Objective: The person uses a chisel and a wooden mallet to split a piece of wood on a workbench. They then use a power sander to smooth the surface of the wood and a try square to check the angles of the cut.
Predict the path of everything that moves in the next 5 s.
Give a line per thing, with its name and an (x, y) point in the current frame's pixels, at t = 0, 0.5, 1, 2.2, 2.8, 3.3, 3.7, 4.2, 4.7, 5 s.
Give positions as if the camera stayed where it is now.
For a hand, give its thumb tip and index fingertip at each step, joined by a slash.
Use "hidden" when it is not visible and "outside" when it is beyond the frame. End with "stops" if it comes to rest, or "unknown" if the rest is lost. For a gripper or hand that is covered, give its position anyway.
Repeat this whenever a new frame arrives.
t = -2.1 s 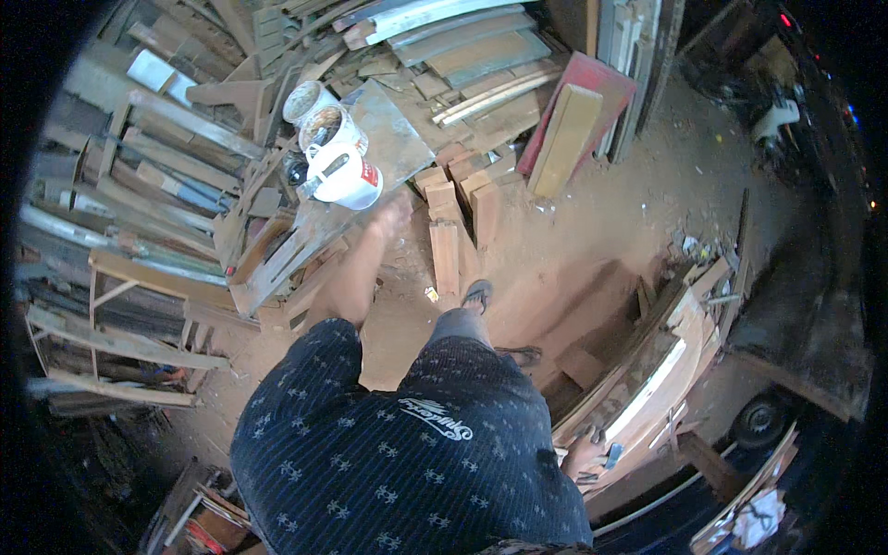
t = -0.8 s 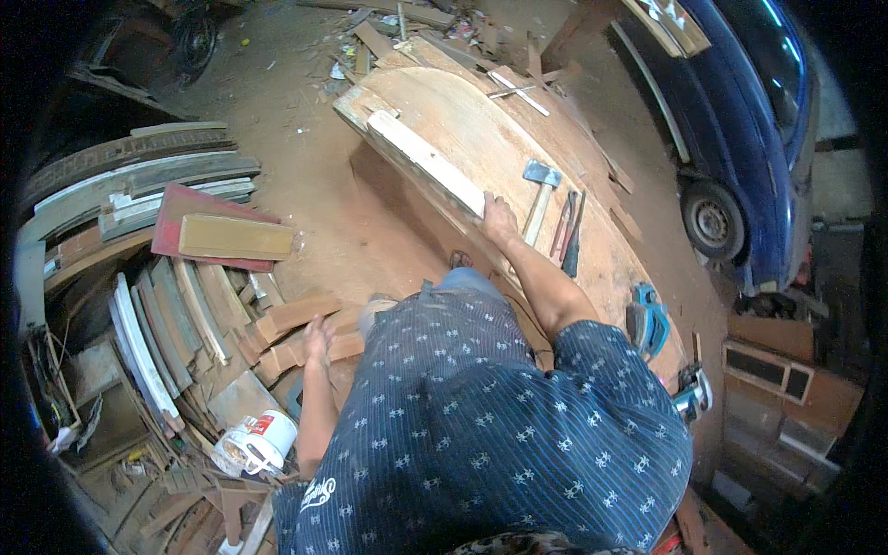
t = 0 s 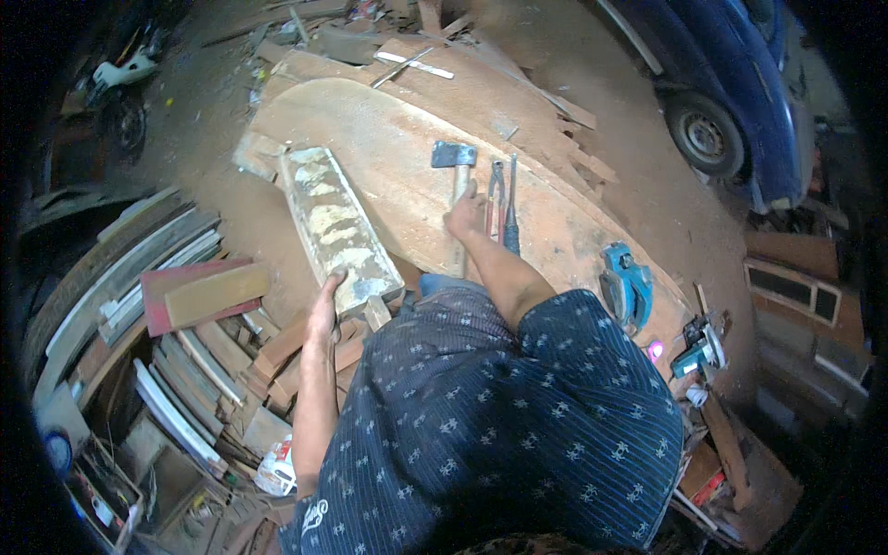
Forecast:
thick wooden board with a tenon end: (340, 230) (335, 211) (365, 199) (324, 210) (300, 190) (333, 233) (340, 213) (341, 223) stops
hatchet with wooden handle: (459, 183) (553, 240) stops
blue electric planer: (626, 286) (626, 286) (626, 286) (626, 286) (624, 287) (619, 296) (553, 271) (461, 296) (440, 293) (398, 259)
left hand: (343, 272)/(347, 268) (376, 281)/(341, 277) (393, 286)/(349, 264) (304, 228)/(327, 216) (267, 206)/(284, 190) (350, 268)/(361, 263) (387, 243)/(389, 237) (360, 390)/(366, 386) (396, 402)/(402, 401) (369, 388)/(375, 384)
right hand: (452, 212)/(476, 189) (544, 262)/(558, 242) (378, 246)/(380, 248) (460, 171)/(451, 172) (632, 295)/(646, 285) (638, 286)/(638, 279) (607, 249)/(603, 241) (501, 260)/(496, 275) (459, 274)/(465, 275) (403, 237)/(414, 240)

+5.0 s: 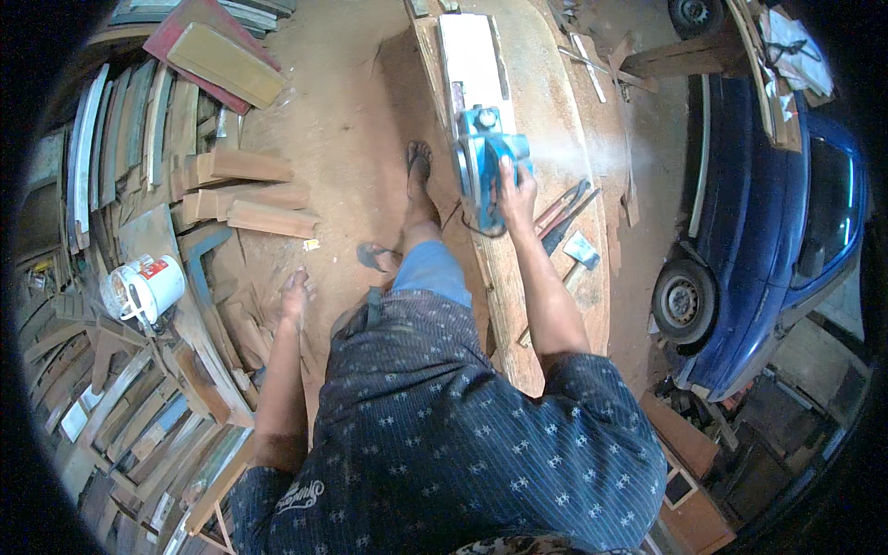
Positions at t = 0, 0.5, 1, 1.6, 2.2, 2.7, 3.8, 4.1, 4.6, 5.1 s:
blue electric planer: (490, 169) (487, 141) (490, 203) (453, 40) (484, 118) (503, 195) (462, 9) (464, 17) (487, 170) (473, 119)
left hand: (300, 269)/(304, 271) (309, 268)/(313, 271) (318, 277)/(322, 283) (313, 284)/(321, 288) (351, 224)/(352, 226) (495, 175)/(488, 154) (358, 230)/(352, 239) (342, 246)/(338, 254) (334, 260)/(337, 267) (332, 264)/(335, 272)
right hand: (503, 158)/(497, 170) (495, 127)/(494, 133) (507, 212)/(504, 221) (457, 18)/(464, 34) (491, 117)/(493, 122) (507, 215)/(503, 220) outside/(475, 2) outside/(474, 14) (507, 190)/(504, 197) (494, 132)/(490, 150)

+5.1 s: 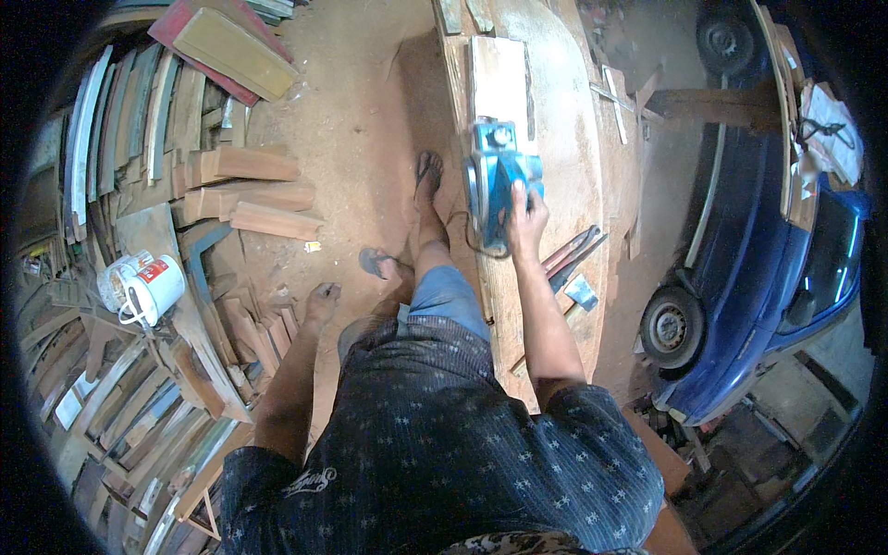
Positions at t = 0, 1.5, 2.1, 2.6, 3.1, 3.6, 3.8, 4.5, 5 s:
blue electric planer: (501, 182) (517, 242) (506, 30) (525, 166) (527, 221) (520, 61) (516, 48) (520, 262) (514, 127)
left hand: (338, 284)/(340, 290) (515, 207)/(528, 186) (429, 115)/(407, 96) (359, 252)/(343, 244) (341, 283)/(327, 280) (350, 278)/(336, 274) (340, 283)/(325, 279) (359, 279)/(346, 274) (353, 285)/(343, 282)
right hand: (516, 184)/(510, 199) (533, 253)/(524, 257) (520, 8)/(519, 25) (542, 169)/(534, 176) (549, 234)/(539, 245) (537, 33)/(532, 50) (537, 16)/(532, 32) (536, 277)/(529, 279) (537, 114)/(525, 132)

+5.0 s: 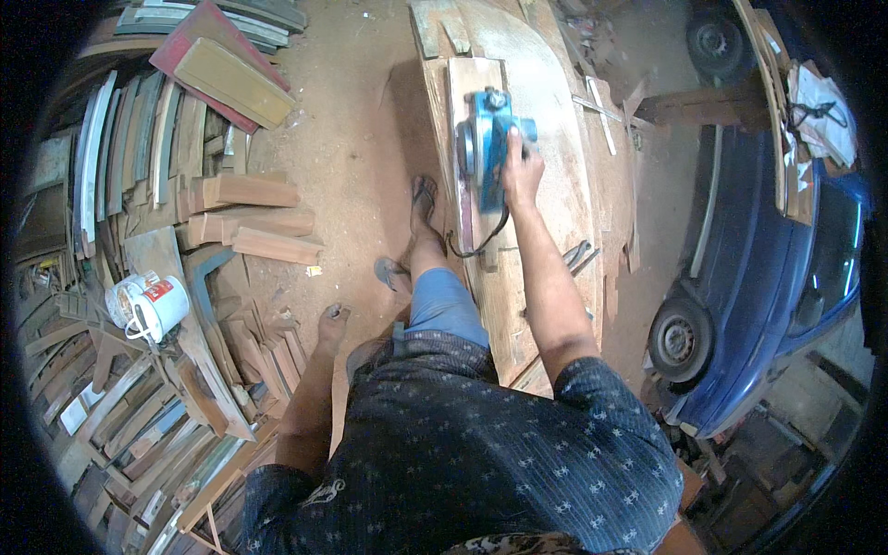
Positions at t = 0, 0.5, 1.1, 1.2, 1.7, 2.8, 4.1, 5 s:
thick wooden board with a tenon end: (472, 173) (472, 173) (472, 173) (472, 173) (472, 173) (472, 173) (472, 173) (489, 162)
blue electric planer: (494, 146) (482, 57) (499, 244) (502, 275) (489, 214) (489, 220) (463, 69) (500, 323)
left hand: (349, 307)/(340, 304) (337, 302)/(329, 300) (345, 303)/(334, 298) (346, 305)/(335, 300) (346, 309)/(336, 305) (349, 302)/(339, 298) (339, 328)/(331, 327) (455, 221)/(452, 229)
right hand: (515, 131)/(506, 150) (499, 23)/(503, 38) (516, 249)/(510, 254) (515, 286)/(509, 291) (508, 215)/(502, 226) (505, 220)/(498, 227) (476, 34)/(475, 57) (520, 336)/(509, 345)

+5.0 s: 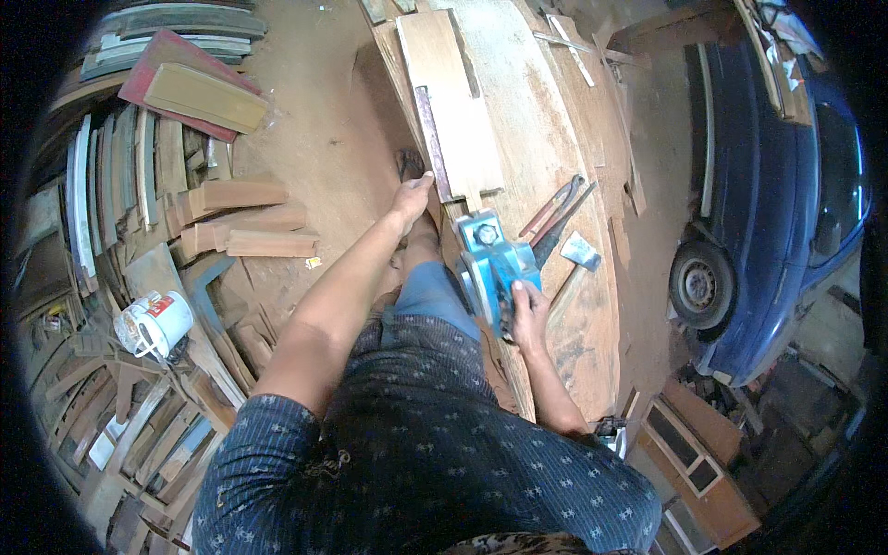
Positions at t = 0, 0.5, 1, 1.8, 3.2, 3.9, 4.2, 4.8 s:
thick wooden board with a tenon end: (450, 103) (448, 103) (442, 128) (428, 77) (416, 73) stops
blue electric planer: (494, 271) (497, 237) (465, 91) (467, 149) (480, 202) (440, 66) (424, 10) (451, 141)
left hand: (431, 175)/(432, 186) (429, 186)/(433, 190) (434, 190)/(434, 192) (440, 199)/(434, 195) (371, 254)/(364, 250) (352, 266)/(348, 266) (347, 253)/(342, 253) (342, 281)/(335, 279)
right hand: (518, 281)/(509, 294) (522, 250)/(513, 263) (486, 65)/(479, 90) (491, 144)/(485, 163) (494, 209)/(493, 221) (451, 49)/(453, 70) outside (461, 126)/(461, 142)

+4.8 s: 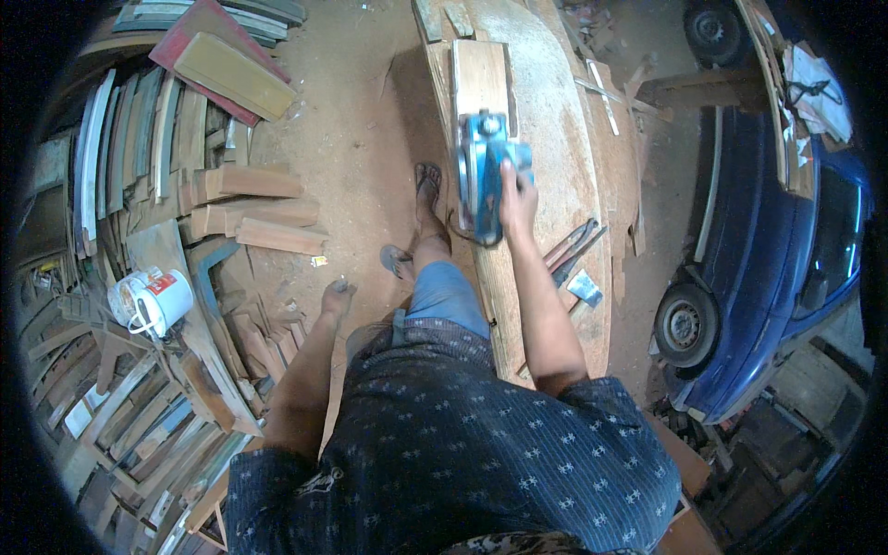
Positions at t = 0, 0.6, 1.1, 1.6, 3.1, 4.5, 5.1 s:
thick wooden board with a tenon end: (483, 103) (483, 103) (483, 103) (483, 103) (502, 139) (511, 172) (475, 229)
blue electric planer: (490, 175) (488, 207) (468, 46) (495, 174) (518, 92) (562, 375) (561, 371)
left hand: (354, 287)/(346, 283) (357, 289)/(349, 284) (353, 291)/(345, 288) (388, 251)/(379, 244) (463, 232)/(458, 228) (438, 202)/(440, 208) (417, 201)/(449, 196)
right hand: (504, 164)/(497, 176) (501, 206)/(498, 213) (486, 10)/(490, 29) (514, 169)/(508, 178) (534, 64)/(525, 84) (590, 383)/(579, 380) (588, 373)/(578, 369)

